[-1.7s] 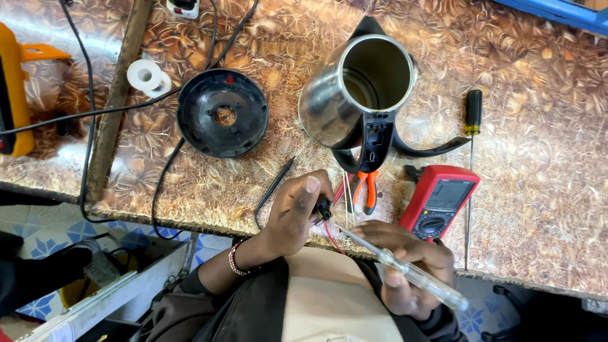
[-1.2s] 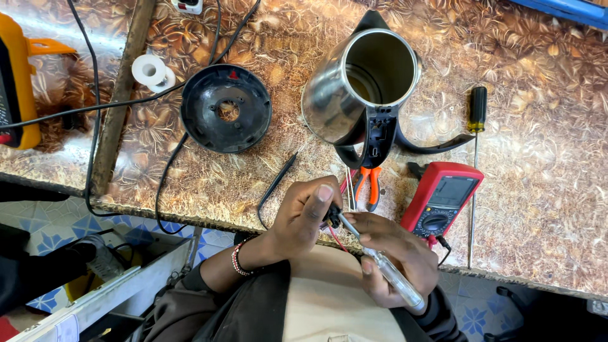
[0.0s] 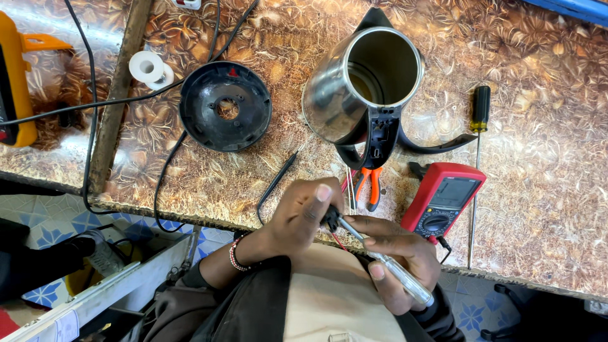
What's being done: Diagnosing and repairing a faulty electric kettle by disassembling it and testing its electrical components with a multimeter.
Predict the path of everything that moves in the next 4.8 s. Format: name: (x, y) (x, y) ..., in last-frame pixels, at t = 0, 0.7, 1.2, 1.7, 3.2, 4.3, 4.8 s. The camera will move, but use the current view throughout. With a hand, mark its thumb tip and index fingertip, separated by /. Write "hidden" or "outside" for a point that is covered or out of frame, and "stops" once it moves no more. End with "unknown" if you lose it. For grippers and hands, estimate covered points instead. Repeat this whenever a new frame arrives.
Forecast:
clear-handled tester screwdriver: (386, 262) (320, 165) (318, 176) stops
small black kettle switch: (331, 219) (244, 178) (248, 177) hidden (251, 174) stops
black multimeter probe: (282, 172) (282, 172) (282, 172) (293, 172) (192, 221) (197, 213) (202, 216)
red multimeter probe: (347, 181) (347, 181) (347, 181) (347, 181) (342, 173) (422, 290) (415, 324)
left hand: (317, 187)/(335, 212) (258, 177)/(255, 172) (259, 177)/(252, 165) (292, 181)/(294, 165) (195, 220)/(209, 185) (202, 201)/(211, 176) (212, 195)/(210, 185)
right hand: (375, 264)/(367, 246) (300, 199)/(310, 167) (361, 191)/(354, 180) (361, 200)/(349, 194) (345, 201)/(337, 196) outside/(438, 337) unknown

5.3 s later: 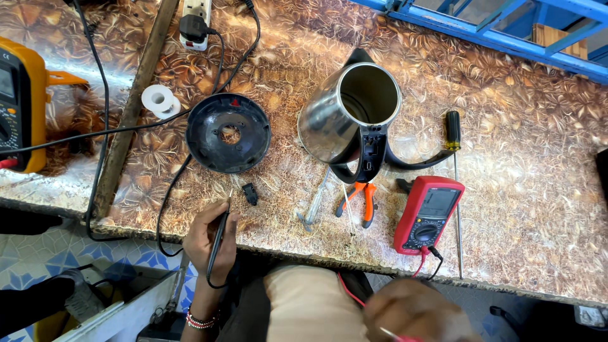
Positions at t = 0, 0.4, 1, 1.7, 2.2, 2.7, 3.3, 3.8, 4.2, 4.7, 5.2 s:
black multimeter probe: (219, 237) (217, 240) (227, 246) (230, 244) (229, 244) (228, 245) (226, 248) (225, 246) (217, 247) stops
red multimeter probe: (407, 338) (293, 215) (282, 228) stops
left hand: (232, 214)/(222, 207) (236, 223)/(226, 214) (241, 225)/(235, 222) (245, 225)/(238, 221) (245, 224)/(239, 221) (245, 225)/(237, 221) (249, 230)/(243, 226) (249, 228)/(242, 223) (239, 226)/(234, 220) stops
right hand: outside/(340, 340) (278, 213)/(278, 189) (268, 220)/(264, 209) stops

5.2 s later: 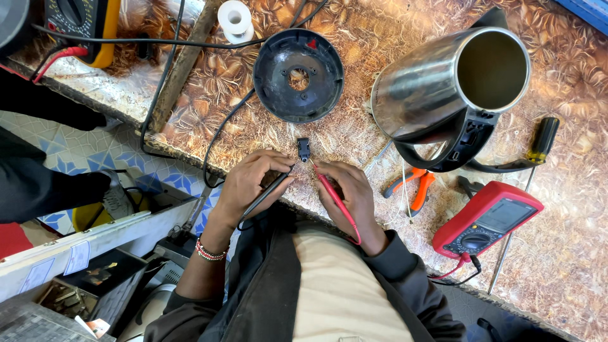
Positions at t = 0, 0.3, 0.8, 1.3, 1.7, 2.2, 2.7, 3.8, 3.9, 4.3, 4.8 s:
black multimeter probe: (267, 192) (274, 192) (279, 184) (274, 179) (268, 188) stops
left hand: (292, 178)/(287, 171) (302, 175)/(297, 166) (305, 169)/(298, 161) (302, 166)/(295, 159) (291, 173)/(285, 168) stops

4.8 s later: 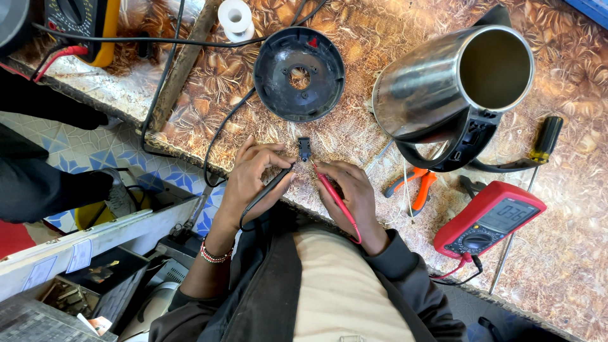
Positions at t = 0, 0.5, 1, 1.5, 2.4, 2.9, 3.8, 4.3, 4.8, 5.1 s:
small black kettle switch: (304, 148) (304, 148) (304, 148) (302, 149) (390, 249) (444, 235) (395, 198) (395, 192) (399, 180) (394, 180)
black multimeter probe: (269, 187) (269, 187) (255, 192) (247, 198) (364, 162) stops
red multimeter probe: (333, 194) (334, 193) (345, 185) (336, 158) stops
left hand: (293, 173)/(287, 168) (294, 173)/(287, 168) (287, 169)/(279, 160) (284, 163)/(275, 155) (306, 152)/(338, 135) (410, 243)/(416, 237) (409, 207)/(414, 203) (395, 197)/(399, 181) (396, 186)/(400, 162) (396, 185)/(404, 161)
right hand: (317, 181)/(317, 167) (317, 180)/(317, 167) (332, 167)/(326, 156) (300, 159)/(313, 132) (389, 262)/(390, 234) (438, 242)/(457, 225) (385, 243)/(412, 198) (404, 232)/(403, 223) (406, 212)/(423, 216) (415, 210)/(422, 198)

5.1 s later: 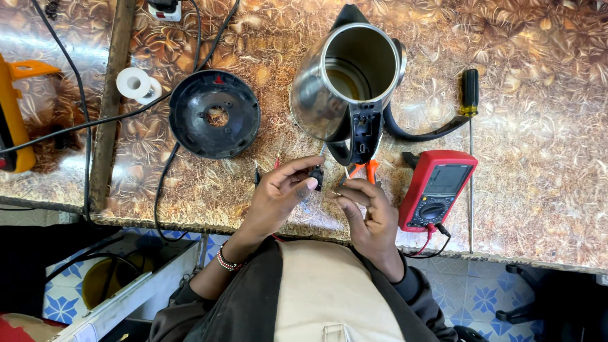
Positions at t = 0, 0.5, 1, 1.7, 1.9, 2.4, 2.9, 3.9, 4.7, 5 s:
small black kettle switch: (315, 178) (318, 180) (319, 184) (322, 185) (322, 183) (322, 181) (320, 184) (295, 172) (300, 180) (301, 181)
orange-handled needle-nose pliers: (367, 168) (367, 168) (367, 168) (367, 168) (367, 168) (367, 168) (367, 168) (362, 168) (378, 223) (346, 221)
white kettle wire: (346, 176) (344, 176) (344, 176) (345, 177) (345, 177) (344, 174) (345, 173) (327, 168) (347, 181) (340, 172)
left hand: (315, 183)/(320, 157) (314, 188)/(323, 169) (315, 191)/(323, 173) (317, 197)/(322, 174) (320, 194)/(324, 171) (323, 184)/(322, 176) (325, 187)/(323, 176) (290, 178)/(290, 166) (302, 192)/(297, 170) (307, 194)/(312, 172)
right hand: (345, 199)/(346, 187) (337, 195)/(340, 190) (342, 194)/(342, 190) (339, 194)/(338, 194) (339, 194)/(338, 195) (337, 193)/(338, 189) (334, 193)/(333, 189) (335, 183)/(371, 161) (375, 236)/(379, 244) (348, 235)/(341, 245)

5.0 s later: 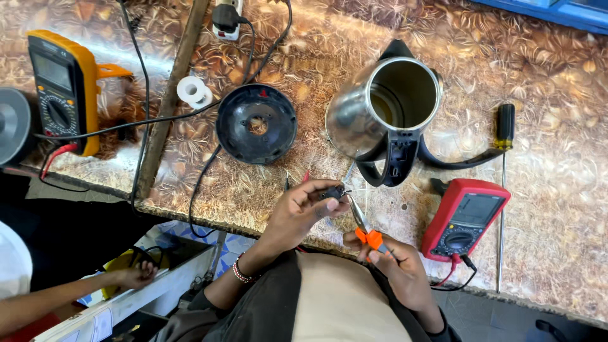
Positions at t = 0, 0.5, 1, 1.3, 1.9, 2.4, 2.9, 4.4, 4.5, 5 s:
small black kettle switch: (332, 193) (327, 182) (333, 187) (335, 189) stops
orange-handled needle-nose pliers: (371, 237) (364, 222) (371, 224) (373, 225) (375, 224) stops
white kettle wire: (369, 189) (359, 177) (363, 184) stops
left hand: (336, 205)/(342, 186) (321, 186)/(331, 183) (336, 198)/(339, 181) (338, 200)/(342, 182) (338, 197)/(345, 182) (340, 196)/(346, 179) (339, 196)/(348, 178) (329, 190)/(343, 179) (330, 191)/(343, 179) (336, 196)/(344, 176)
right hand: (372, 251)/(363, 261) (358, 233)/(354, 234) (366, 234)/(362, 229) (367, 236)/(371, 238) (371, 232)/(371, 233) (371, 235)/(369, 233) (371, 230)/(369, 229) (372, 233)/(371, 232) (371, 233)/(371, 234) (373, 235)/(369, 229)

